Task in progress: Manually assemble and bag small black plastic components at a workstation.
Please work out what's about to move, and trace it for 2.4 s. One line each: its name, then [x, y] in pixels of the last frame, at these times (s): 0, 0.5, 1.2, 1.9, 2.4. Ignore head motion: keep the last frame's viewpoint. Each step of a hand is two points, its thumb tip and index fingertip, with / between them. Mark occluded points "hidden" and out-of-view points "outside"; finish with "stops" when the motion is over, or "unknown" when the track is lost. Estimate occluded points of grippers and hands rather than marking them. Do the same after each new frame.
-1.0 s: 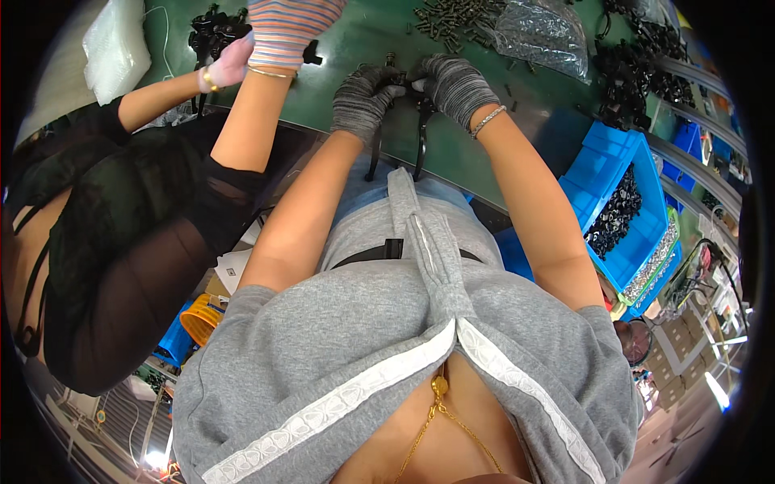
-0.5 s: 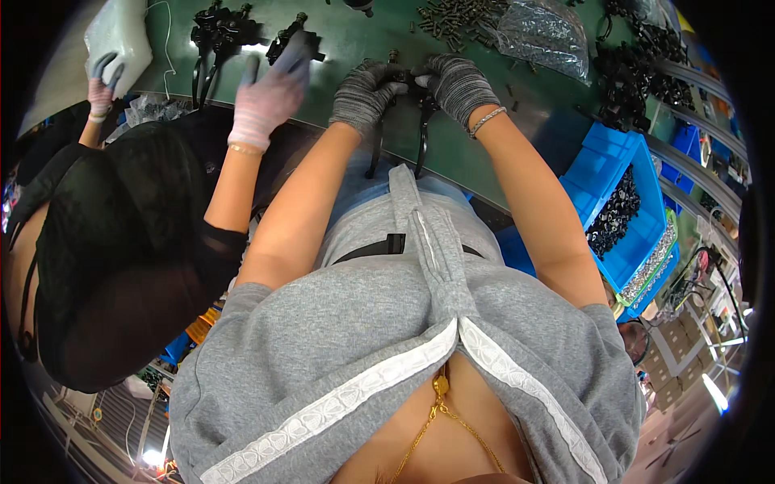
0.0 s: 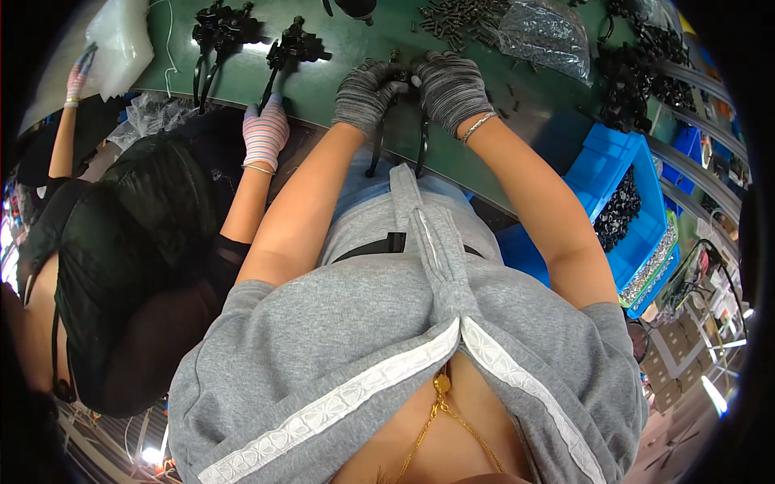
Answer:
right hand: [421, 85]/[423, 78] [408, 71]/[425, 79] [413, 70]/[428, 84] [444, 62]/[438, 52] [398, 80]/[402, 57]

